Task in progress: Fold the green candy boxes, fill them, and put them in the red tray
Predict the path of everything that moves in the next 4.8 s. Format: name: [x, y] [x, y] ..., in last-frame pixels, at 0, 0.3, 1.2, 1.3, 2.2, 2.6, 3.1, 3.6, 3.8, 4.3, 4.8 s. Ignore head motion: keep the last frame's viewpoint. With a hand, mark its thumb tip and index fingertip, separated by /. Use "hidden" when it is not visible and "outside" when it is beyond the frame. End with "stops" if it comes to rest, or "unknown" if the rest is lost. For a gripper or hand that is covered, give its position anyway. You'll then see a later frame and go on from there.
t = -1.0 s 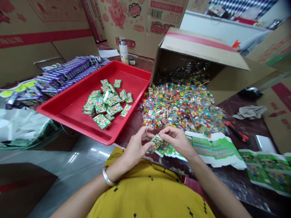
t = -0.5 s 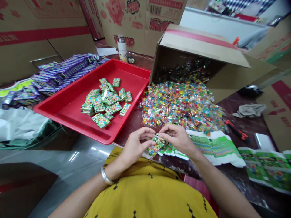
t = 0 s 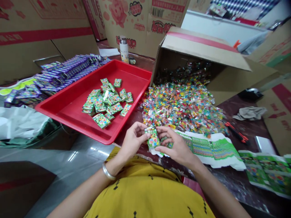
green candy box: [153, 139] [153, 149] [148, 134] [152, 135] [154, 132] [156, 136] [155, 138] [150, 134] [119, 96] hidden hidden
green candy box: hidden hidden [163, 144] [163, 144] [163, 144] [163, 144] [163, 144] [163, 144] [163, 144] [165, 141] [164, 131]
left hand: [152, 136]/[147, 131] [152, 150]/[154, 135] [149, 136]/[148, 131] [152, 136]/[150, 133] [152, 134]/[150, 122] [154, 135]/[150, 124] [153, 137]/[155, 122] [150, 131]/[149, 121] [121, 102]/[120, 91] [164, 154]/[163, 135] [168, 141]/[165, 124]
right hand: [157, 146]/[157, 129] [159, 128]/[157, 125] [166, 117]/[165, 118] [165, 116]/[164, 118] [159, 130]/[158, 122] [158, 127]/[161, 125] [158, 123]/[159, 129] [149, 148]/[149, 119] [164, 128]/[173, 105] [169, 136]/[169, 132] [174, 128]/[168, 126]

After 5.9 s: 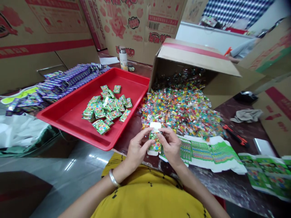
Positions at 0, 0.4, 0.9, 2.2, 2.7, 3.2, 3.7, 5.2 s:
green candy box: [155, 141] [155, 146] [155, 146] [153, 152] [146, 144] [149, 136] [154, 139] [153, 143]
left hand: [154, 141]/[153, 130] [154, 141]/[150, 133] [156, 143]/[154, 130] [155, 148]/[156, 139] [142, 143]/[139, 135] [148, 142]/[145, 139] [154, 144]/[153, 139] [154, 145]/[154, 132]
right hand: [159, 134]/[159, 132] [159, 134]/[163, 133] [158, 131]/[162, 136] [159, 143]/[156, 145] [147, 126]/[146, 125] [164, 122]/[162, 126] [164, 124]/[161, 126] [156, 135]/[157, 137]

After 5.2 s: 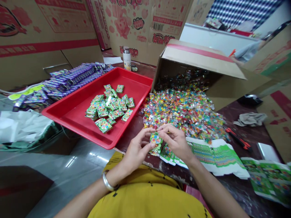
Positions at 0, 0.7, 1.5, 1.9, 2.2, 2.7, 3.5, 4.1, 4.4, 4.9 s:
green candy box: [168, 150] [168, 150] [170, 147] [170, 143] [161, 136] [161, 145] [158, 144] [157, 148] [157, 153] [158, 149]
left hand: [156, 145]/[157, 133] [145, 128]/[144, 113] [167, 160]/[165, 139] [169, 152]/[166, 134] [163, 147]/[162, 134] [162, 149]/[166, 146] [156, 143]/[156, 133] [157, 148]/[157, 136] [158, 151]/[158, 142] [158, 149]/[155, 138]
right hand: [159, 135]/[159, 137] [173, 131]/[171, 133] [176, 138]/[175, 135] [174, 132]/[175, 135] [177, 134]/[176, 130] [163, 150]/[165, 147] [160, 137]/[160, 134] [160, 136]/[161, 140] [160, 141]/[161, 145] [160, 139]/[163, 138]

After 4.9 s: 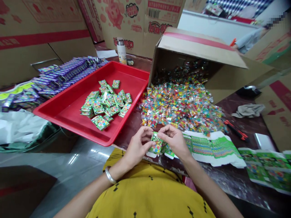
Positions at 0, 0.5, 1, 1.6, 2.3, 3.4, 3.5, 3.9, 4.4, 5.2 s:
green candy box: [156, 144] [154, 148] [149, 144] [151, 135] [153, 137] [150, 137] [147, 135] [135, 121] [121, 106] [121, 106]
green candy box: hidden hidden hidden hidden hidden hidden hidden [162, 143] [167, 141] [156, 140]
left hand: [157, 143]/[154, 133] [155, 144]/[156, 135] [146, 144]/[143, 134] [151, 140]/[152, 132] [152, 139]/[152, 129] [151, 136]/[149, 126] [148, 133]/[149, 123] [126, 107]/[125, 92] [165, 152]/[163, 134] [160, 142]/[165, 139]
right hand: [158, 133]/[161, 133] [157, 139]/[158, 138] [146, 123]/[141, 125] [154, 118]/[156, 119] [155, 129]/[154, 131] [149, 149]/[149, 125] [146, 148]/[148, 122] [173, 129]/[172, 132] [168, 130]/[172, 134] [162, 146]/[161, 140]

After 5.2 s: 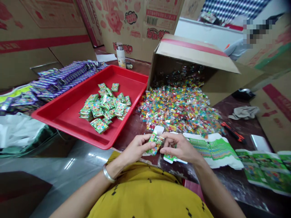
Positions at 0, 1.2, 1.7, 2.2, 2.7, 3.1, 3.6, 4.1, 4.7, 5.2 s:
green candy box: [155, 142] [155, 145] [154, 145] [153, 146] [148, 135] [149, 135] [153, 135] [155, 137] [155, 133] [156, 141]
clear candy packet: hidden hidden hidden hidden hidden [171, 115] [155, 123] [158, 120] hidden hidden
left hand: [159, 145]/[163, 142] [154, 142]/[152, 134] [153, 143]/[153, 130] [153, 141]/[149, 136] [149, 139]/[149, 134] [150, 136]/[149, 135] [154, 136]/[151, 133] [156, 138]/[153, 136] [154, 136]/[150, 122] [156, 140]/[150, 130]
right hand: [161, 148]/[160, 142] [159, 134]/[162, 130] [158, 132]/[161, 137] [155, 159]/[152, 132] [167, 116]/[170, 114] [173, 110]/[172, 111] [161, 120]/[160, 121] [165, 116]/[163, 119] [160, 127]/[158, 122] [158, 132]/[159, 128]

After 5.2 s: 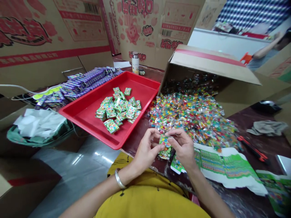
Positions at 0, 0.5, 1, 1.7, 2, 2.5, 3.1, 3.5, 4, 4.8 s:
green candy box: [165, 147] [164, 148] [124, 109] [117, 112] stops
green candy box: [177, 163] [177, 163] [177, 163] [181, 146] [173, 148] [167, 143] [167, 147] [163, 148] [158, 154] [159, 155]
left hand: [166, 146]/[160, 135] [164, 149]/[166, 135] [134, 115]/[131, 99] [178, 157]/[177, 139] [175, 156]/[180, 145] [166, 142]/[166, 140] [165, 147]/[164, 138] [161, 146]/[161, 135] [158, 152]/[162, 141] [160, 152]/[162, 139]
right hand: [168, 138]/[170, 134] [168, 137]/[170, 142] [189, 141]/[189, 143] [186, 138]/[187, 143] [173, 153]/[173, 144] [170, 142]/[172, 146] [170, 140]/[172, 140] [166, 139]/[168, 138] [165, 145]/[165, 147] [165, 142]/[163, 146]

